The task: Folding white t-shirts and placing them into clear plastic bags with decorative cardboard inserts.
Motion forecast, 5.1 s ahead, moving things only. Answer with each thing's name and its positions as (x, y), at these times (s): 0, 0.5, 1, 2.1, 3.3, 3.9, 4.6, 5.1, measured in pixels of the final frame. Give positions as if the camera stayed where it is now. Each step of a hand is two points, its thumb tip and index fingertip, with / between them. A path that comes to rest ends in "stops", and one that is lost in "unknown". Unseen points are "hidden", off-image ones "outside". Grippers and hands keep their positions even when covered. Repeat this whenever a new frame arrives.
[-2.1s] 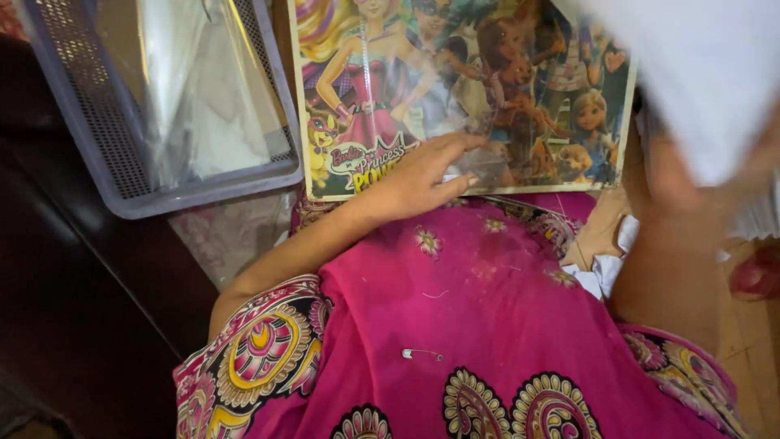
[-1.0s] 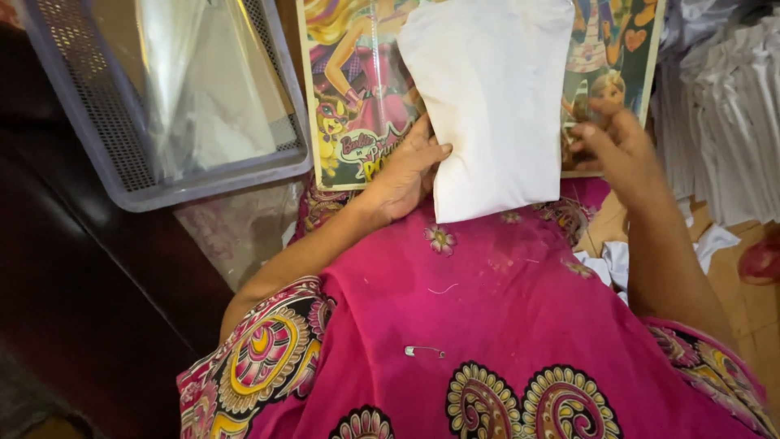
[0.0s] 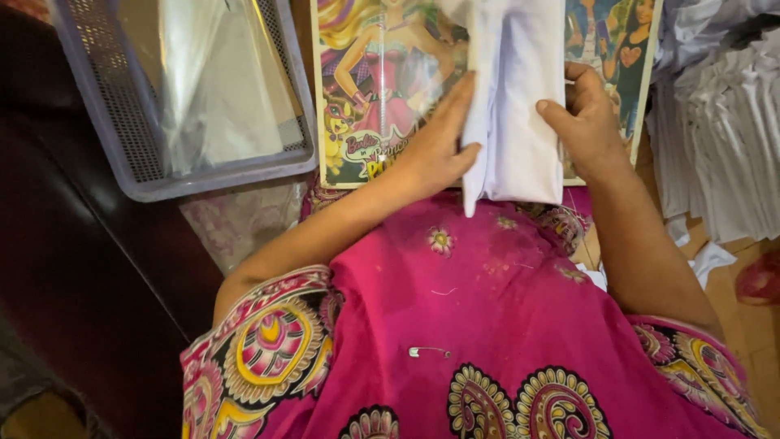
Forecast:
folded white t-shirt: (517, 91) (527, 90) (567, 116) (533, 108) (613, 145) (528, 152) (530, 126) (531, 119)
clear plastic bag: (445, 85) (445, 85) (445, 85) (445, 85) (483, 92) (483, 76) (489, 79) (489, 82)
left hand: (477, 144)/(476, 71) (530, 118)/(541, 73) unknown
right hand: (542, 102)/(555, 73) (546, 112)/(550, 90) (615, 142)/(610, 112) (563, 133)/(558, 102) (640, 169)/(641, 135) (564, 165)/(554, 141) (552, 138)/(548, 119) (552, 131)/(548, 113)

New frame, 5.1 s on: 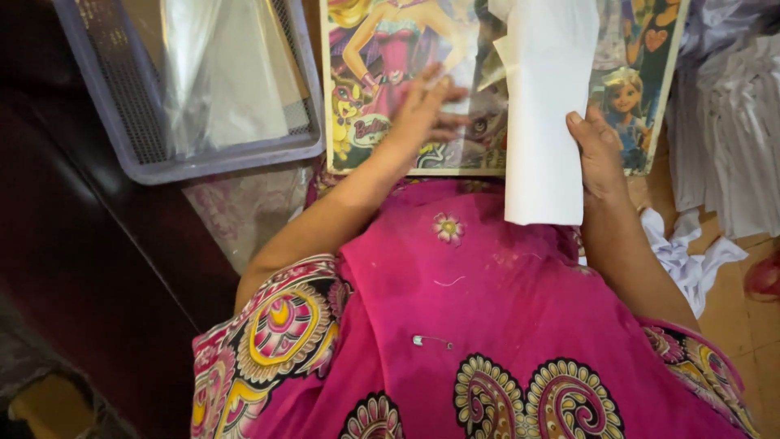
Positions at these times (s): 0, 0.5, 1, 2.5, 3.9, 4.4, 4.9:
folded white t-shirt: (548, 104) (526, 75) (507, 80) (512, 75) (502, 82) (509, 87) (539, 15)
clear plastic bag: (512, 61) (512, 52) (499, 58) (508, 57) (494, 76) (496, 94) (521, 45)
left hand: (448, 78)/(442, 63) (458, 106)/(470, 117) (454, 107)/(469, 118) (440, 120)/(453, 91) (403, 108)/(415, 109) (416, 161)/(418, 165) (453, 113)/(456, 123)
right hand: (571, 117)/(566, 99) (555, 80)/(567, 46) (542, 93)/(548, 52) (459, 61)/(459, 5) (567, 129)/(562, 131) (537, 185)/(534, 184) (587, 119)/(577, 126)

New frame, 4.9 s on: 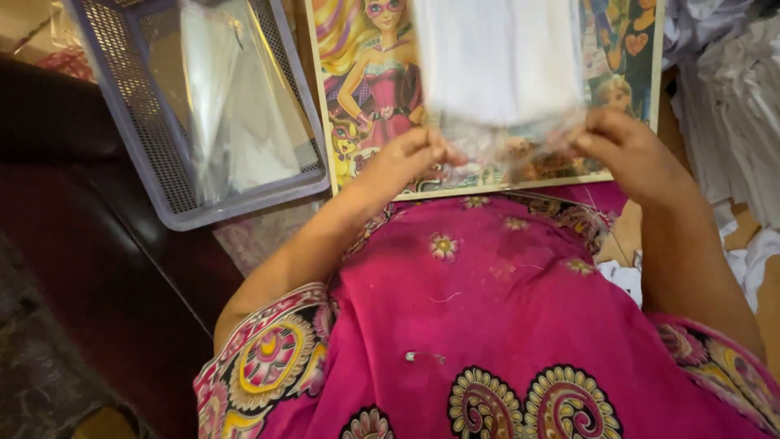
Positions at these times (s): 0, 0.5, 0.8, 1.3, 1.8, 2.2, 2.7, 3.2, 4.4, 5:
folded white t-shirt: (500, 51) (484, 72) (477, 92) (477, 92) (477, 92) (477, 92) (477, 92) (482, 115) (503, 98) (449, 105)
clear plastic bag: (502, 71) (492, 86) (497, 107) (497, 100) (502, 96) (497, 111) (486, 120) (484, 119) (509, 101) (454, 106)
left hand: (442, 141)/(447, 150) (431, 168)/(430, 149) (422, 162)/(457, 141) (435, 145)/(459, 128) (437, 149)/(461, 129) (426, 171)/(436, 148) (418, 173)/(418, 170) (412, 152)/(414, 153) (438, 176)/(435, 118) (416, 157)/(424, 163)
right hand: (578, 131)/(570, 138) (571, 134)/(565, 113) (515, 133)/(507, 123) (471, 162)/(478, 158) (483, 167)/(490, 164) (625, 288)/(630, 291) (537, 205)/(543, 158) (564, 152)/(559, 152) (559, 138)/(566, 137) (492, 190)/(485, 192)

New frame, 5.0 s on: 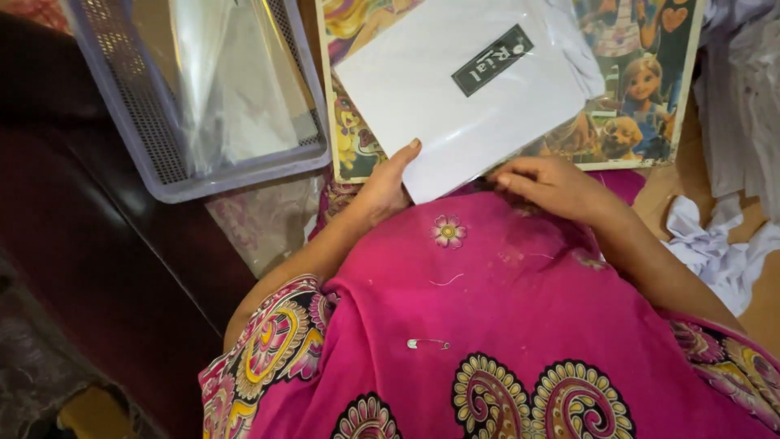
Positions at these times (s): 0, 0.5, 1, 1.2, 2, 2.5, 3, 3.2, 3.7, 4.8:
folded white t-shirt: (463, 85) (520, 60) hidden hidden hidden hidden hidden hidden hidden hidden
clear plastic bag: (463, 85) (536, 54) hidden hidden hidden hidden hidden hidden hidden hidden
clear plastic bag: (225, 85) (225, 85) (225, 85) (224, 82) (245, 75) (230, 74) (479, 43) (539, 53) (537, 64) (550, 79)
left hand: (421, 140)/(427, 147) (383, 175)/(400, 177) (296, 104)/(264, 93) (278, 97)/(267, 95) (198, 77)/(194, 66) (165, 55)/(171, 42) (414, 70)/(441, 40) (435, 99)/(460, 83) (414, 93)/(432, 88) (488, 129)/(482, 104)
right hand: (500, 179)/(492, 180) (585, 80)/(596, 50) (650, 86)/outside (616, 31)/(616, 14) (604, 69)/(600, 56) (600, 71)/(599, 57) (618, 92)/(612, 75) (682, 98)/(678, 79) (649, 99)/(645, 82) (510, 151)/(507, 133)

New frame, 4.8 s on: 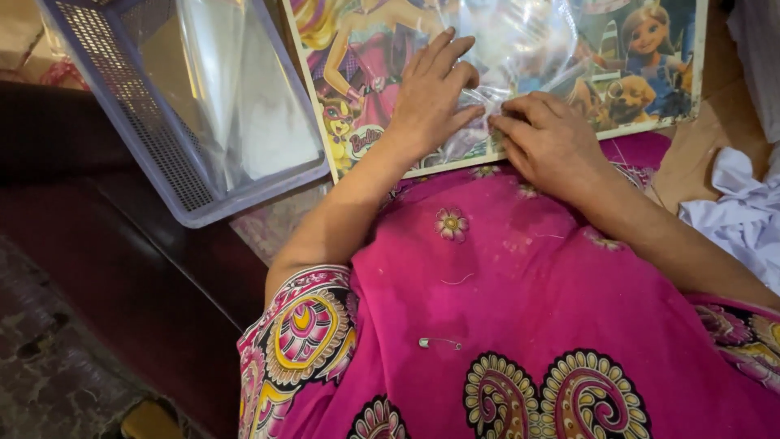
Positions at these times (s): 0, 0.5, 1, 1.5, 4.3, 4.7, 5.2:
clear plastic bag: (512, 61) (531, 56) (529, 43) (520, 55) (516, 51) (508, 37) (459, 29)
left hand: (480, 112)/(468, 87) (496, 93)/(482, 92) (526, 177)/(537, 169) (481, 114)/(483, 85) (476, 119)/(466, 112) (474, 123)/(464, 113) (421, 119)/(400, 100)
right hand: (502, 134)/(495, 115) (511, 143)/(519, 98) (531, 33)/(546, 40) (500, 137)/(494, 111) unknown

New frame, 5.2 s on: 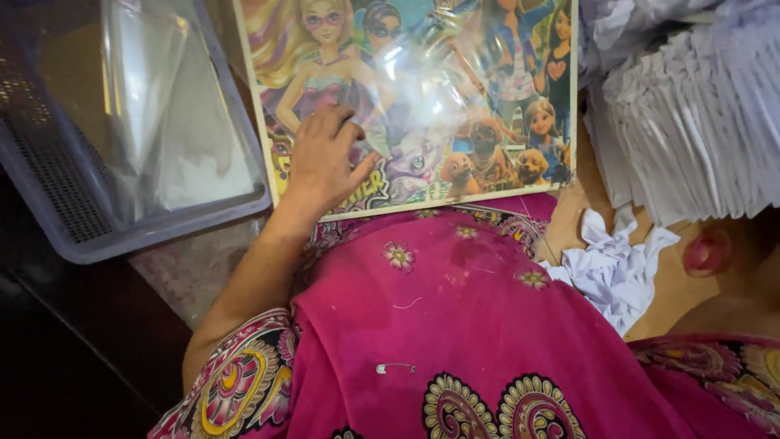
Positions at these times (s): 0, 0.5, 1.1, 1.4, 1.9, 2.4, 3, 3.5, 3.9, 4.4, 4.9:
clear plastic bag: (414, 85) (399, 93) (397, 108) stops
folded white t-shirt: hidden hidden (534, 97) (531, 96) (542, 89) (544, 87) (529, 81) (402, 116) (414, 113) (482, 108) (478, 106)
folded white t-shirt: hidden hidden (513, 108) hidden hidden hidden hidden (346, 164) stops
left hand: (376, 157)/(358, 138) (373, 157)/(361, 141) (377, 167)/(367, 150) (374, 179)/(368, 160) (373, 182)/(366, 166) (373, 181)/(367, 165) (373, 166)/(375, 122) (378, 163)/(349, 108) (423, 152)/(424, 111) (373, 100)/(351, 31) (364, 100)/(373, 71)

